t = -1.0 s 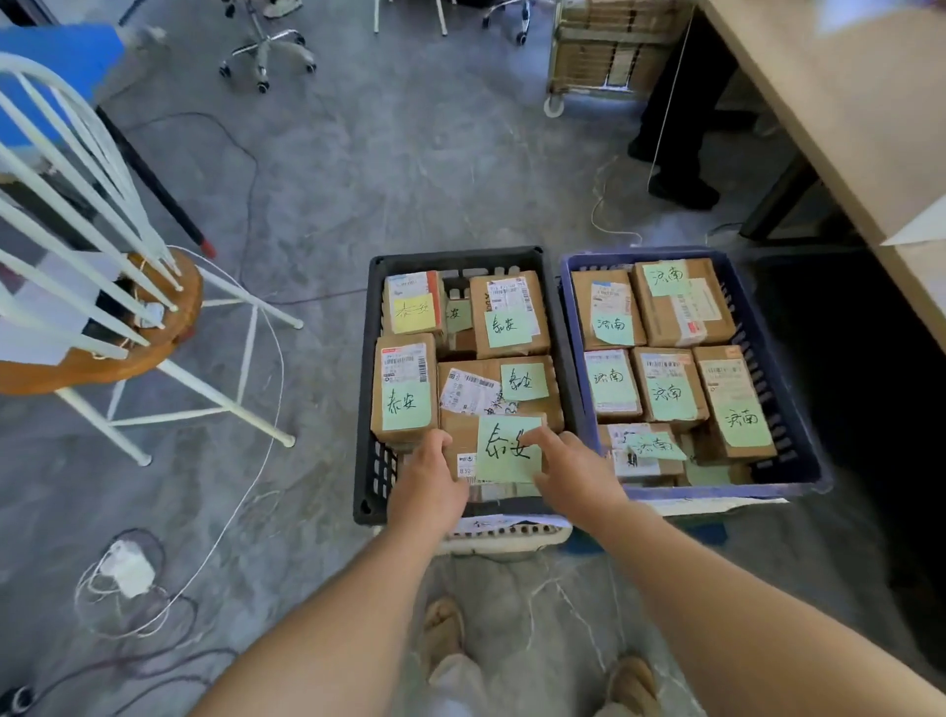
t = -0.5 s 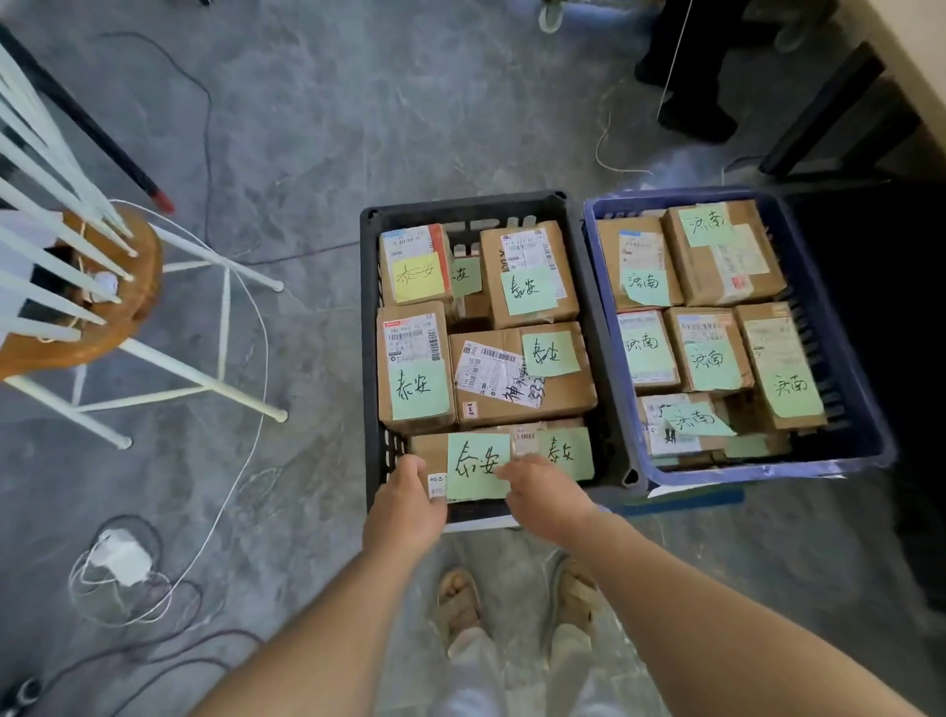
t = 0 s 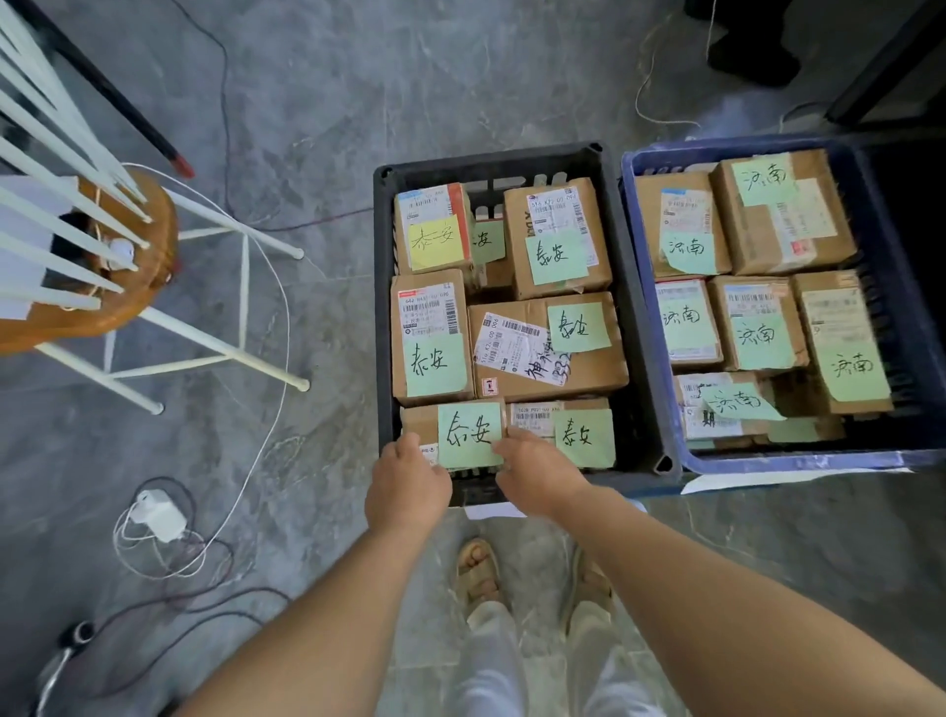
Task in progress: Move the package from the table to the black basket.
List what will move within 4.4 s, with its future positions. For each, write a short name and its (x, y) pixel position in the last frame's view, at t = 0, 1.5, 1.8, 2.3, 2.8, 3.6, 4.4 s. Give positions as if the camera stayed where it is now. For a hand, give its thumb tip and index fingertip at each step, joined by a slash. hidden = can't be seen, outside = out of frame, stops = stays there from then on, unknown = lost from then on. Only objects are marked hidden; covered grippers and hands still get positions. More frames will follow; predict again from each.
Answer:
small cardboard package with green sticky note: (454, 435) (588, 417) (597, 418) stops
left hand: (427, 461)/(413, 437) (560, 476)/(553, 413) (593, 447)/(562, 380) (644, 345)/(586, 264) (530, 339)/(483, 278) (486, 308)/(446, 264) (586, 424)/(566, 348)
right hand: (508, 466)/(494, 447) (649, 465)/(635, 437) (673, 442)/(654, 405) (650, 359)/(675, 237) (563, 357)/(569, 249) (524, 350)/(526, 259) (607, 431)/(593, 342)

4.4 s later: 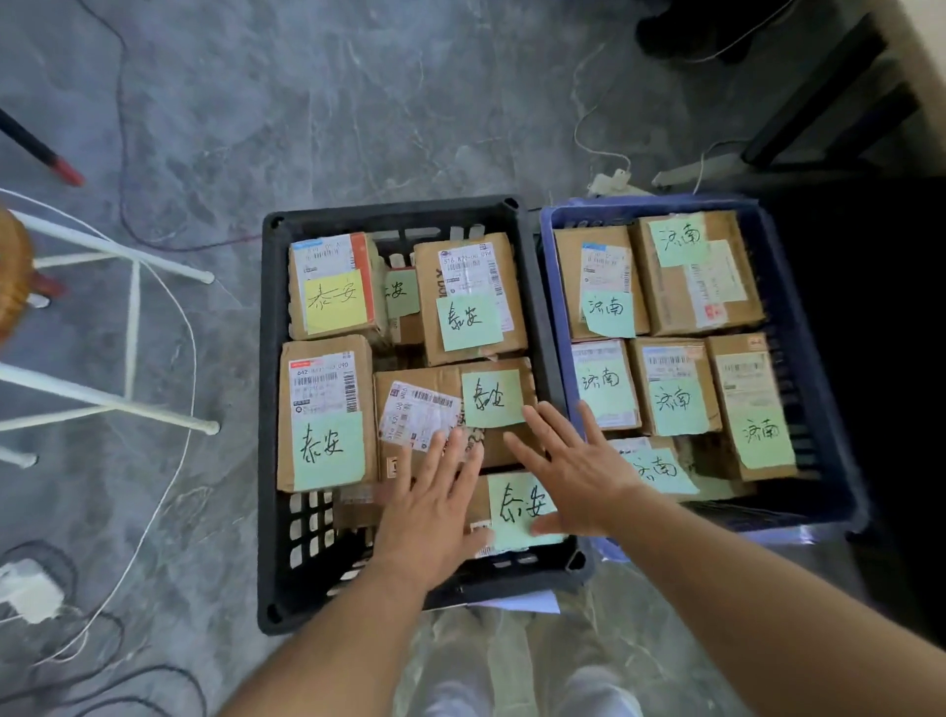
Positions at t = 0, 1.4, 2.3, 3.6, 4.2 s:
left hand: (496, 517)/(474, 435) (665, 485)/(653, 408) (668, 369)/(640, 296) (414, 355)/(361, 305) (406, 405)/(353, 348)
right hand: (520, 523)/(505, 425) (709, 434)/(699, 386) (683, 322)/(690, 271) (469, 352)/(460, 296) (447, 412)/(446, 338)

